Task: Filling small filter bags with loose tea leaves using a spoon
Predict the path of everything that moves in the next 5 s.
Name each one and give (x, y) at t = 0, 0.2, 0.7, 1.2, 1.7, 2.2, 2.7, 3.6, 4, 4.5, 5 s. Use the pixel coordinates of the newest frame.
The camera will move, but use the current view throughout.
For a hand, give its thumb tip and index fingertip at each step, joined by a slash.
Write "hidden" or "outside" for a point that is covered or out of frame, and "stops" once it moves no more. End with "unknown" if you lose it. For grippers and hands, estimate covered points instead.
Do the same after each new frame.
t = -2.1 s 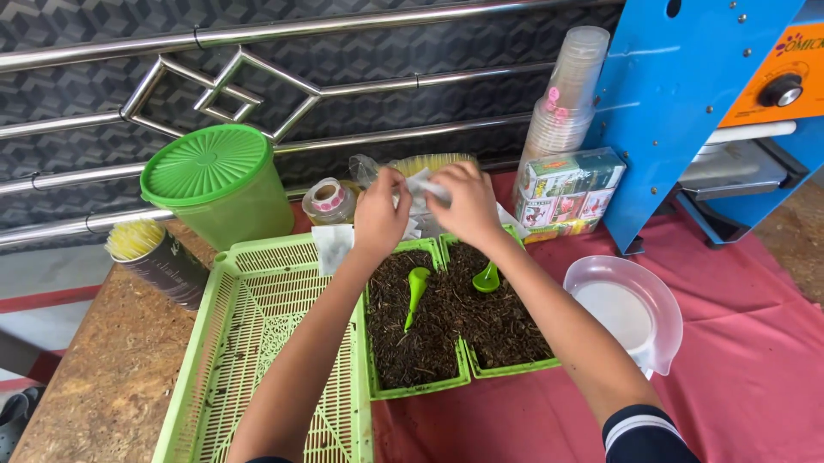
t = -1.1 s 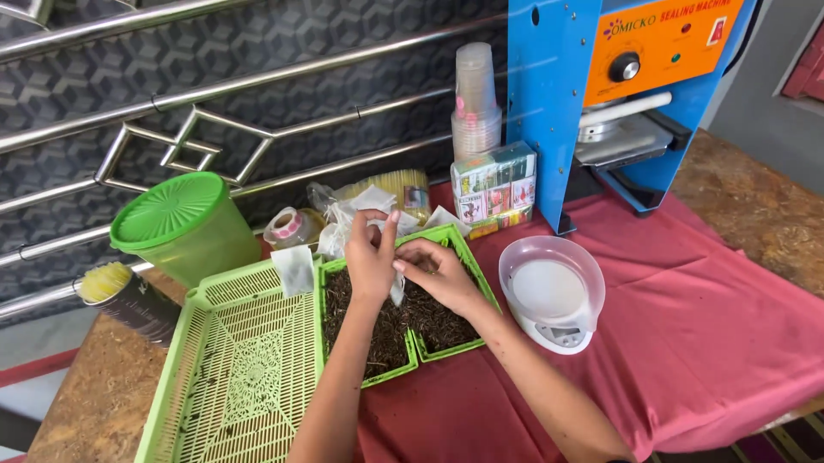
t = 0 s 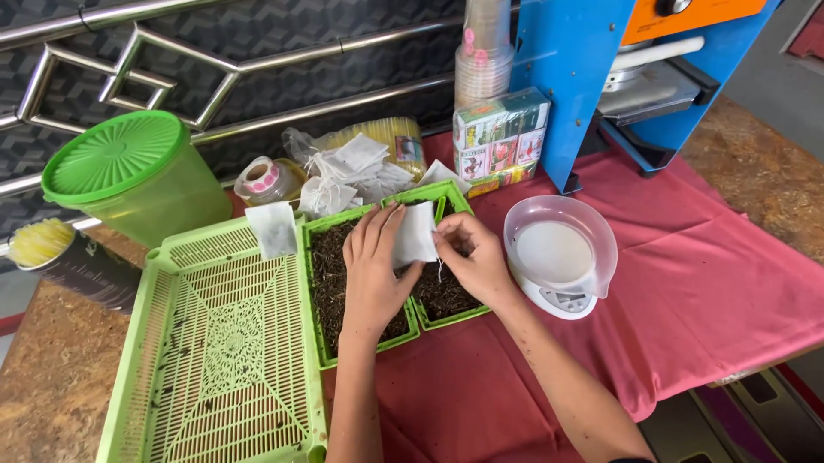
white filter bag: (416, 233) (415, 228) (430, 239) (423, 232) (412, 241) (417, 251) (412, 245) (403, 237) (394, 233) (369, 228) (359, 228)
green plastic spoon: (440, 210) (440, 210) (440, 210) (440, 210) (440, 210) (440, 210) (440, 210) (440, 210) (440, 210) (434, 229) (434, 228)
left hand: (419, 263)/(403, 208) (432, 263)/(412, 220) (422, 252)/(427, 242) (404, 252)/(408, 248) (393, 247)/(396, 235) (401, 247)/(405, 237) (400, 249)/(414, 232) (405, 257)/(412, 253) (385, 248)/(391, 242) (361, 244)/(366, 237) (352, 242)/(357, 236)
right hand: (435, 240)/(437, 230) (438, 235)/(442, 229) (431, 246)/(434, 239) (447, 241)/(455, 233) (426, 250)/(426, 222) (430, 243)/(430, 233) (433, 246)/(426, 246) (424, 256)/(427, 240) (443, 230)/(437, 229) (433, 212)/(448, 201) (444, 205)/(440, 200)

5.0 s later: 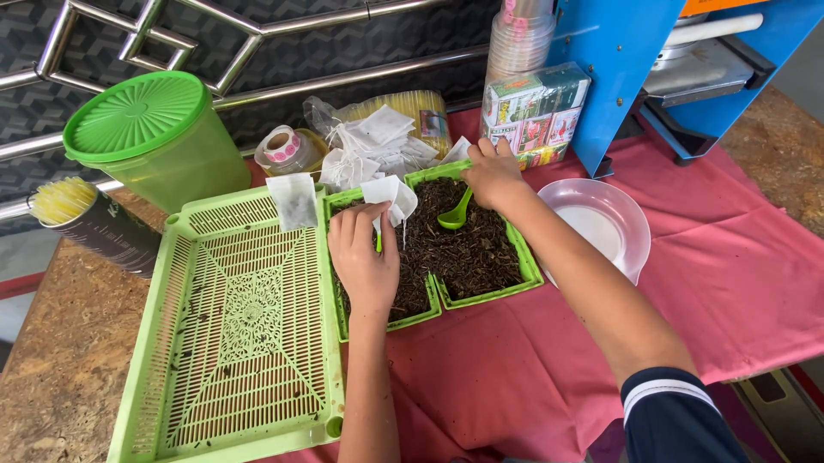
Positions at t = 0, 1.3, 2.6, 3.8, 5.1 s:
white filter bag: (390, 199) (384, 197) (387, 199) (391, 199) (417, 225)
green plastic spoon: (460, 207) (453, 222) (459, 201) (474, 188) (479, 233)
left hand: (382, 214)/(388, 208) (376, 214)/(379, 208) (376, 213)/(380, 208) (379, 214)/(384, 209) (410, 230)/(412, 226)
right hand: (472, 184)/(467, 179) (453, 223)/(444, 212) (481, 174)/(467, 181) (485, 176)/(478, 172) (474, 224)/(477, 216)

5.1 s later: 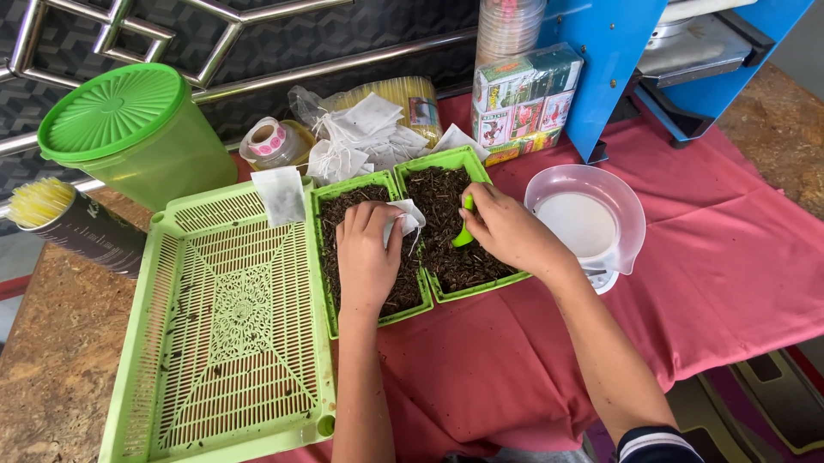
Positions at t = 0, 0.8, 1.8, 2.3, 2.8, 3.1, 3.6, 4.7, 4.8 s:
white filter bag: (406, 217) (404, 215) (408, 220) (403, 215) (401, 214) (400, 216) (401, 218) (424, 226) (421, 224)
green plastic spoon: (466, 225) (468, 244) (474, 223) (475, 217) (472, 219) (469, 221) (466, 223) (449, 213) (446, 210)
left hand: (398, 223)/(400, 218) (395, 223)/(399, 219) (396, 223)/(403, 213) (390, 221)/(396, 213) (393, 222)/(399, 215) (403, 226)/(411, 220) (414, 225)/(422, 222) (423, 225)/(432, 220) (419, 221)/(427, 216)
right hand: (464, 215)/(466, 206) (471, 231)/(481, 236) (477, 218)/(494, 222) (484, 212)/(496, 215) (482, 213)/(491, 220) (482, 216)/(489, 224) (473, 218)/(479, 225) (463, 220)/(459, 218) (459, 215)/(456, 212)

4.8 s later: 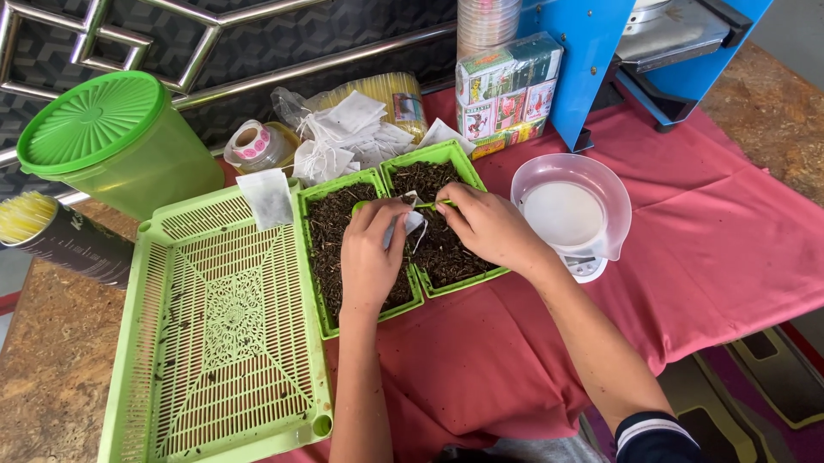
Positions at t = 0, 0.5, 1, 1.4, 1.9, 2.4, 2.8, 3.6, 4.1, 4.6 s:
green plastic spoon: (430, 205) (425, 192) (427, 198) (433, 191) (437, 179) (447, 180) (458, 195) (457, 194) (462, 184) (454, 199)
left hand: (403, 216)/(412, 211) (387, 213)/(394, 205) (389, 213)/(391, 203) (388, 214)/(390, 210) (388, 217)/(392, 211) (380, 213)/(389, 205) (383, 215)/(394, 208) (402, 227)/(399, 219) (395, 217)/(398, 214) (408, 217)/(411, 214)
right hand: (443, 208)/(440, 205) (446, 198)/(435, 186) (443, 205)/(429, 193) (452, 189)/(443, 177) (458, 181)/(448, 169) (463, 184)/(454, 183) (467, 183)/(463, 200) (483, 168)/(468, 182) (494, 160)/(474, 171) (480, 167)/(462, 181)

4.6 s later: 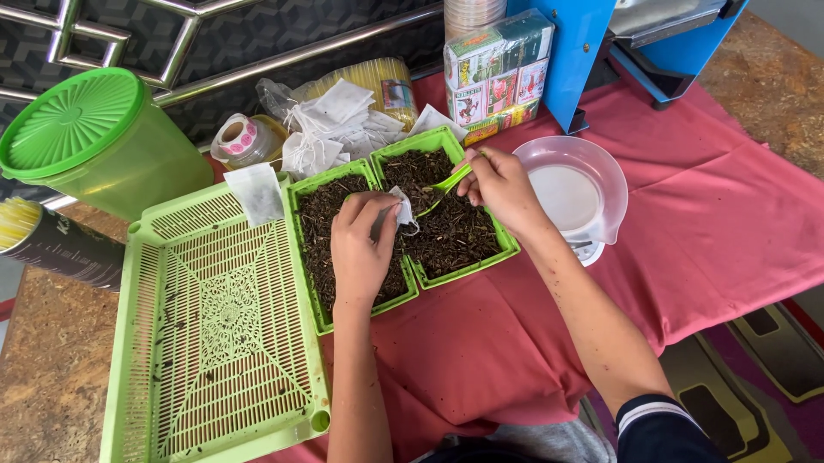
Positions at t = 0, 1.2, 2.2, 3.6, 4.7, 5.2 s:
white filter bag: (397, 210) (395, 219) (404, 222) (386, 213) stops
green plastic spoon: (445, 186) (446, 184) (434, 193) (392, 179) (449, 197) (455, 167)
left hand: (398, 207)/(401, 204) (412, 221)/(400, 191) (426, 227)/(388, 168) (402, 216)/(374, 175) (386, 207)/(355, 176) (389, 202)/(359, 171)
right hand: (471, 153)/(453, 168) (473, 151)/(457, 165) (445, 168)/(433, 187) (451, 169)/(438, 165) (465, 151)/(469, 160) (438, 177)/(433, 146)

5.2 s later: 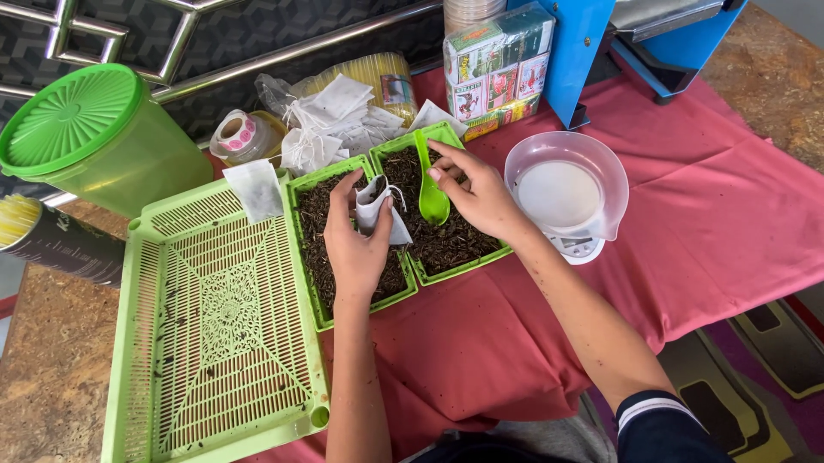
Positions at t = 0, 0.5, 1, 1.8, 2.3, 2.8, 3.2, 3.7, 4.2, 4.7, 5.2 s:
white filter bag: (380, 211) (388, 213) (402, 179) (406, 204) (405, 207) (406, 203) (401, 180) (399, 185) (395, 173) (390, 178) (391, 179)
left hand: (386, 198)/(355, 167) (398, 202)/(367, 172) (401, 207)/(386, 192) (385, 200)/(389, 199) (389, 203)/(383, 207) (391, 204)/(389, 204) (406, 210)/(394, 196) (399, 209)/(391, 197) (388, 201)/(373, 183) (380, 197)/(390, 185) (359, 197)/(382, 190)
right hand: (436, 173)/(431, 141) (406, 226)/(398, 207) (418, 193)/(412, 173) (416, 200)/(407, 186) (419, 190)/(416, 192) (414, 215)/(413, 205) (415, 208)/(411, 194) (414, 207)/(407, 185) (413, 208)/(412, 180) (409, 211)/(406, 185) (411, 210)/(411, 177)

